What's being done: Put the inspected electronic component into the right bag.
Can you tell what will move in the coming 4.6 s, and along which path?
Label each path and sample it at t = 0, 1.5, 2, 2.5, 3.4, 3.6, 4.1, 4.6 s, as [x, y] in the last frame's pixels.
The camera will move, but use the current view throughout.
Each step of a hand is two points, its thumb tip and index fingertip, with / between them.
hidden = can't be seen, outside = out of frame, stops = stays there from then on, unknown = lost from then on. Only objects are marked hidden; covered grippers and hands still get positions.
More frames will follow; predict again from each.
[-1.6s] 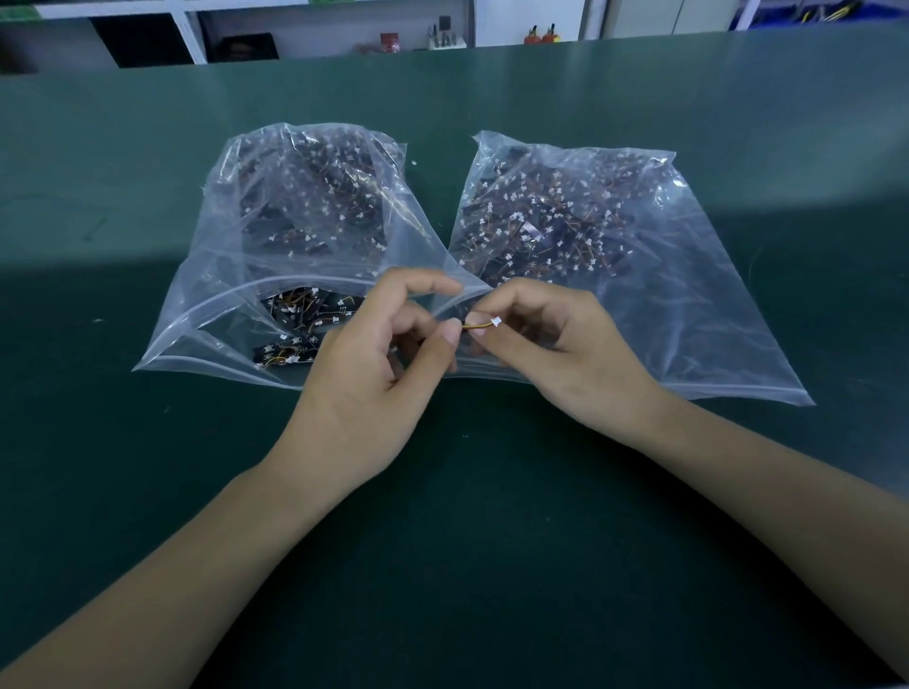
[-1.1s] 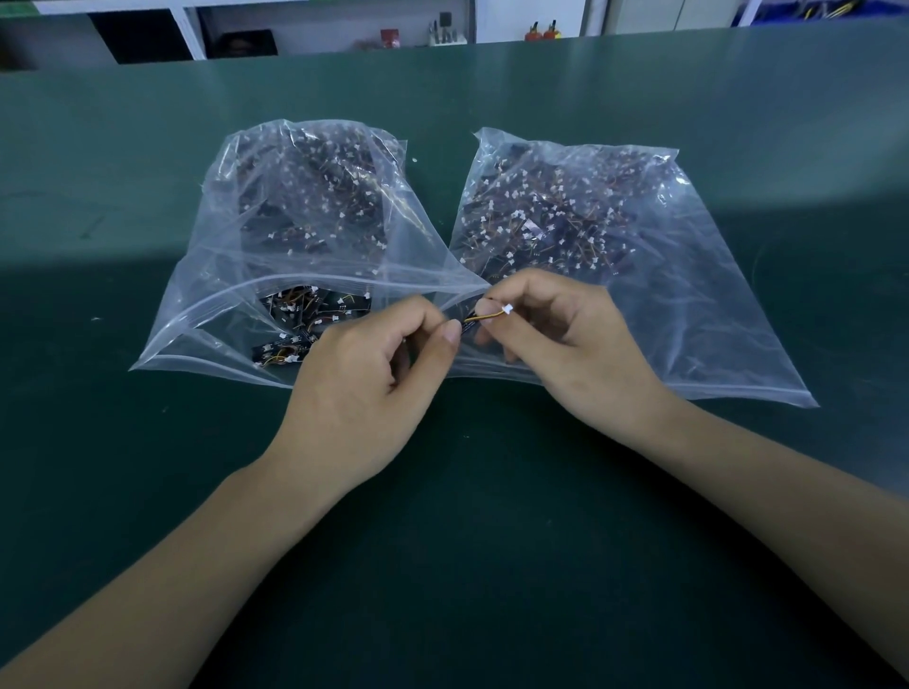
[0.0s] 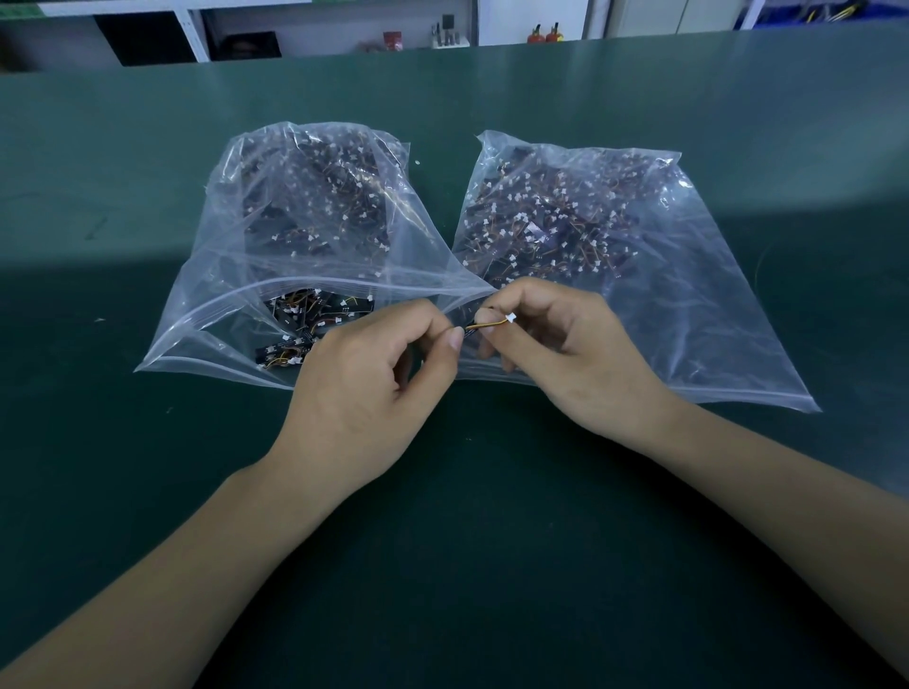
small black circuit board with wire and white plug: [476, 325] [483, 338] [490, 350] hidden hidden hidden hidden hidden
small black circuit board with wire and white plug: hidden hidden hidden hidden hidden hidden [347, 332] [462, 322]
left hand: [448, 335]/[437, 365] [439, 328]/[445, 336] [416, 336]/[385, 377] [375, 335]/[343, 335] [371, 304]/[362, 319] [371, 305]/[347, 311] [376, 313]/[371, 321] [440, 312]/[444, 319]
right hand: [486, 327]/[480, 330] [522, 336]/[503, 310] [516, 346]/[495, 319] [495, 355]/[493, 325] [491, 360]/[485, 326] [491, 362]/[485, 326] [491, 365]/[483, 327] [482, 335]/[484, 332]

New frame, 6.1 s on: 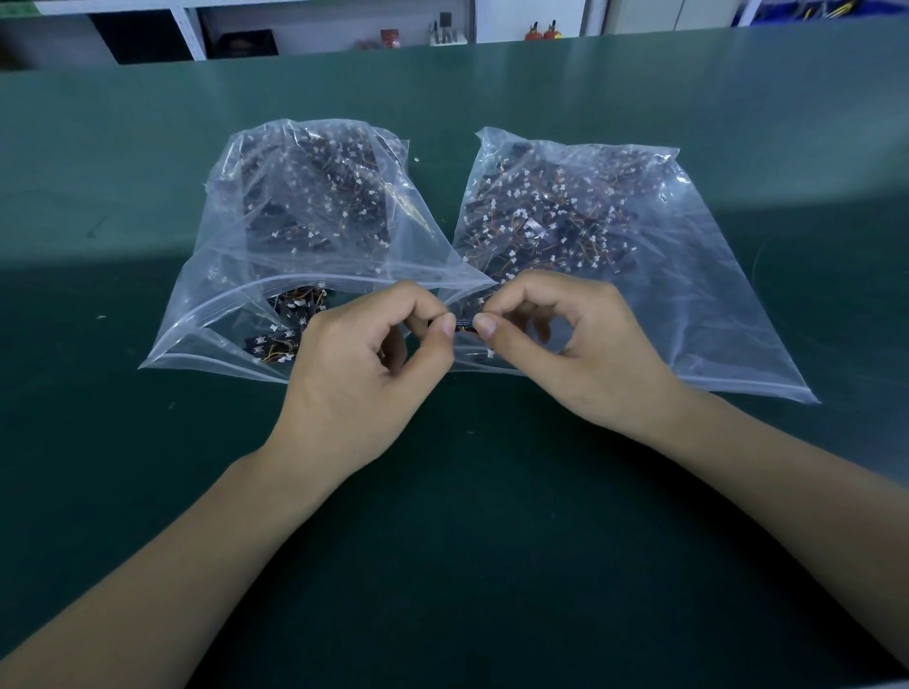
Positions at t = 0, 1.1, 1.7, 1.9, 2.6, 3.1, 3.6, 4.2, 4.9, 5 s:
small black circuit board with wire and white plug: [464, 325] [483, 337] [489, 341] [491, 341] [486, 347] [486, 347] [486, 347] hidden hidden hidden
small black circuit board with wire and white plug: hidden hidden hidden hidden hidden [380, 318] [362, 319] [472, 302] [481, 301] [481, 302]
left hand: [440, 325]/[438, 344] [448, 324]/[446, 335] [466, 351]/[461, 358] [469, 353]/[472, 357] [331, 311]/[306, 298] [370, 331]/[376, 319] [373, 309]/[380, 305] [447, 314]/[452, 297] [471, 327]/[452, 318] [467, 326]/[458, 323]
right hand: [482, 324]/[490, 339] [518, 334]/[496, 314] [517, 335]/[492, 315] [517, 338]/[492, 318] [516, 336]/[494, 316] [516, 335]/[492, 317] [502, 357]/[481, 322] [480, 324]/[481, 316] [485, 308]/[483, 322] [484, 307]/[482, 321]

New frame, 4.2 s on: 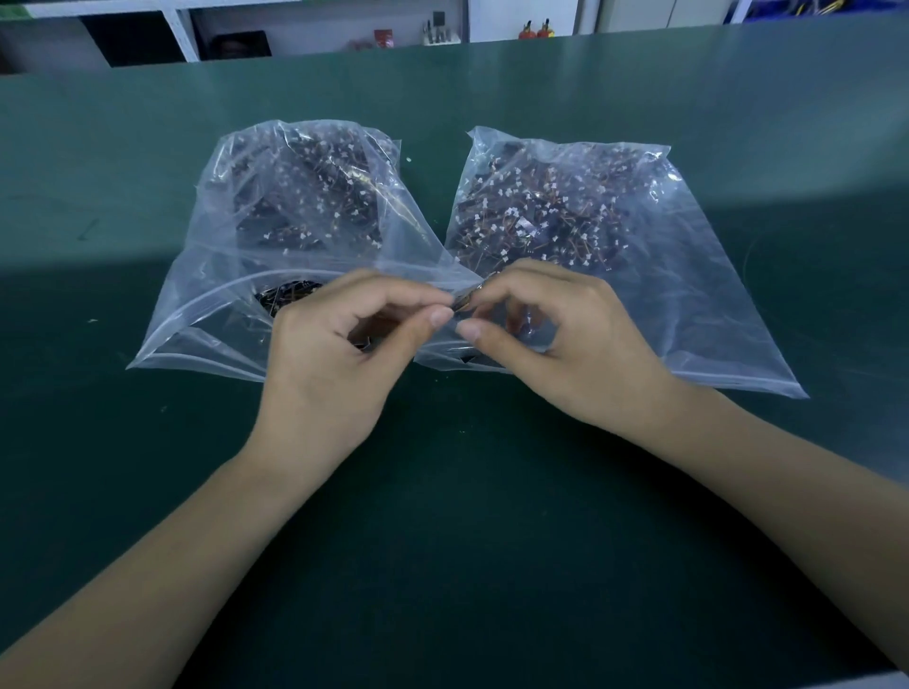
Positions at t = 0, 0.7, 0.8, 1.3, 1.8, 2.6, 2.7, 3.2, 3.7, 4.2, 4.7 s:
small black circuit board with wire and white plug: [462, 301] [470, 300] [470, 301] [465, 301] [466, 303] [466, 305] [469, 305] [432, 312] [479, 338] [479, 345] hidden
left hand: [437, 313]/[442, 296] [460, 326]/[441, 317] [457, 325]/[447, 322] [438, 311]/[433, 329] [441, 316]/[436, 331] [440, 316]/[437, 329] [441, 315]/[439, 328] [423, 314]/[432, 307] [449, 335]/[449, 342] [451, 345]/[465, 341] [357, 314]/[353, 323]
right hand: [470, 323]/[472, 315] [474, 307]/[472, 321] [473, 306]/[471, 320] [480, 298]/[473, 315] [476, 304]/[483, 327] [478, 306]/[482, 327] [479, 307]/[482, 327] [518, 344]/[490, 320] [517, 321]/[492, 307] [512, 331]/[484, 318] [470, 360]/[472, 316]

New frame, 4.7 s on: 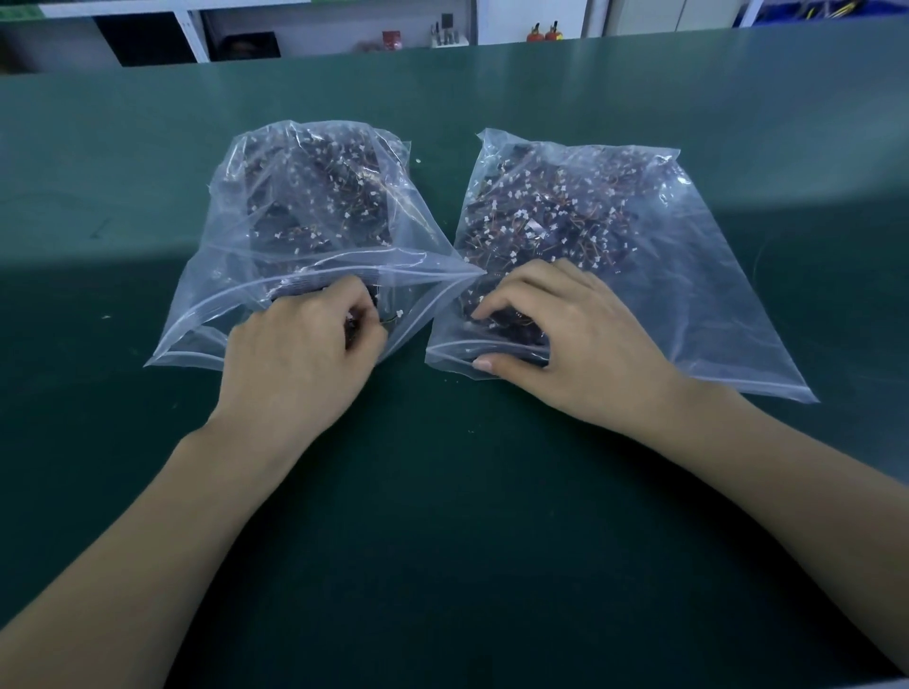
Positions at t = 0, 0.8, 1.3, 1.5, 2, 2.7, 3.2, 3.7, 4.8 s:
small black circuit board with wire and white plug: hidden [425, 306] [469, 312] [468, 311] [465, 315] [457, 324] [460, 323] [458, 323] [459, 343]
left hand: [367, 314]/[363, 323] [413, 299]/[411, 297] [460, 324]/[463, 309] [457, 319]/[459, 308] [445, 301]/[447, 274] [451, 319]/[445, 329] [451, 320]/[442, 328] [448, 320]/[437, 328] [443, 317]/[444, 335]
right hand: [480, 361]/[481, 317] [474, 345]/[490, 326] [469, 334]/[465, 327] [469, 332]/[466, 330] [472, 339]/[481, 348] [475, 346]/[481, 353] [477, 341]/[482, 352] [475, 340]/[478, 348] [514, 330]/[492, 308]

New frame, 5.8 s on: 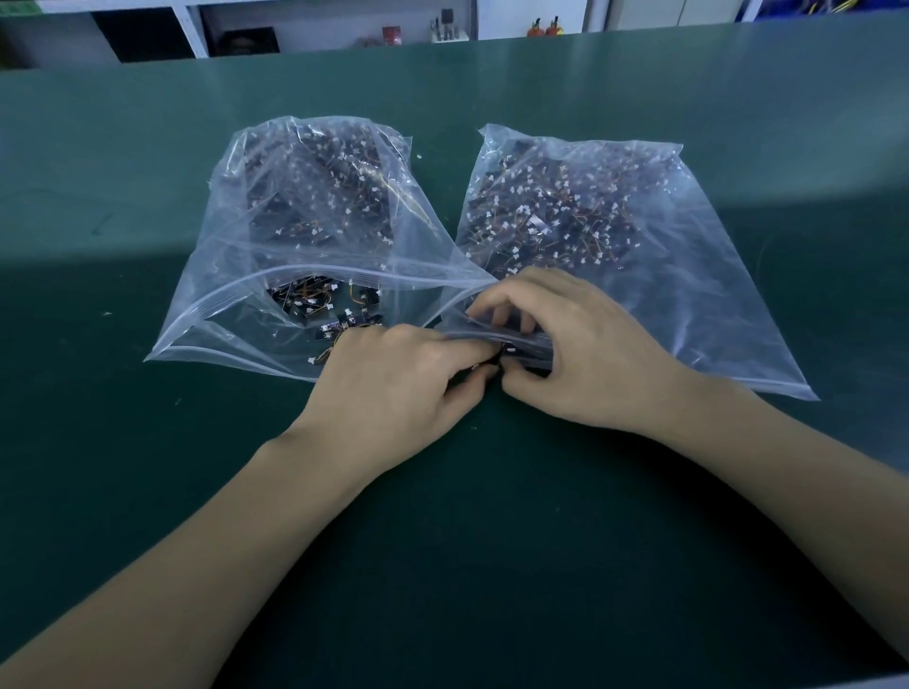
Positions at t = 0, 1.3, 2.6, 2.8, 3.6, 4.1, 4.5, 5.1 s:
small black circuit board with wire and white plug: hidden hidden [452, 324] [466, 326] [480, 304] [475, 312] stops
left hand: [487, 362]/[496, 357] [392, 312]/[357, 321] [412, 301]/[442, 298] [431, 306]/[471, 305] [457, 313]/[449, 344] [444, 326]/[445, 349] stops
right hand: [511, 366]/[481, 320] [502, 361]/[487, 317] [487, 311]/[487, 309] [484, 315]/[486, 322] [486, 311]/[490, 321] [486, 318]/[485, 326] stops

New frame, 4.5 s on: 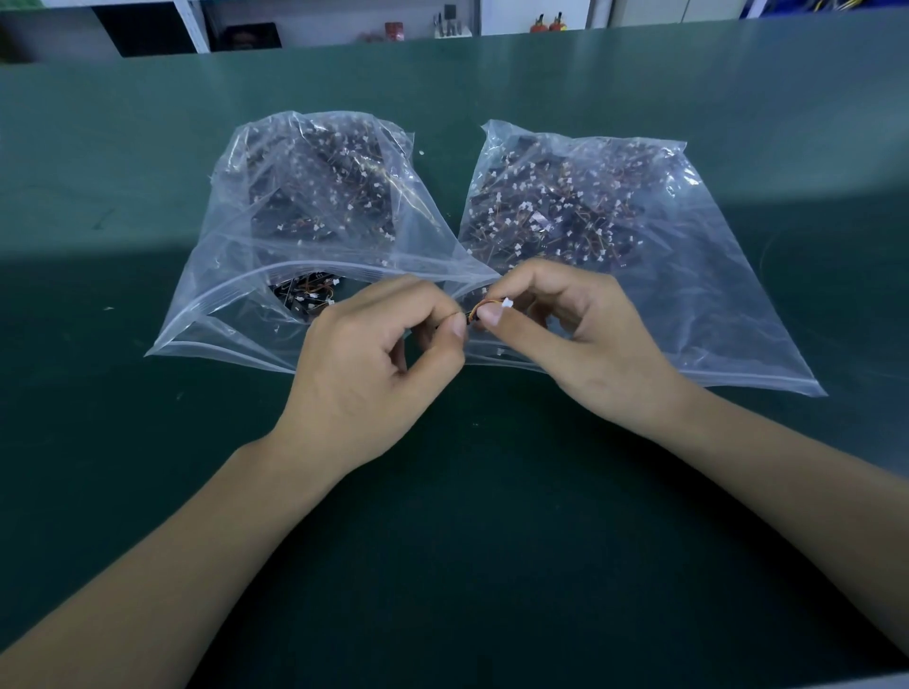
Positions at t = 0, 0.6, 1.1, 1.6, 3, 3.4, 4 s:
small black circuit board with wire and white plug: [476, 310] [476, 310] [477, 308] [500, 325] hidden hidden hidden
small black circuit board with wire and white plug: hidden hidden hidden hidden hidden [356, 310] [436, 291]
left hand: [445, 322]/[446, 345] [444, 320]/[445, 342] [448, 311]/[457, 326] [458, 317]/[466, 312] [368, 296]/[329, 331] [376, 305]/[361, 318] [423, 283]/[408, 289]
right hand: [487, 315]/[487, 325] [489, 315]/[486, 323] [487, 320]/[481, 314] [526, 321]/[509, 296] [516, 328]/[498, 317] [504, 333]/[500, 320] [477, 340]/[480, 300]

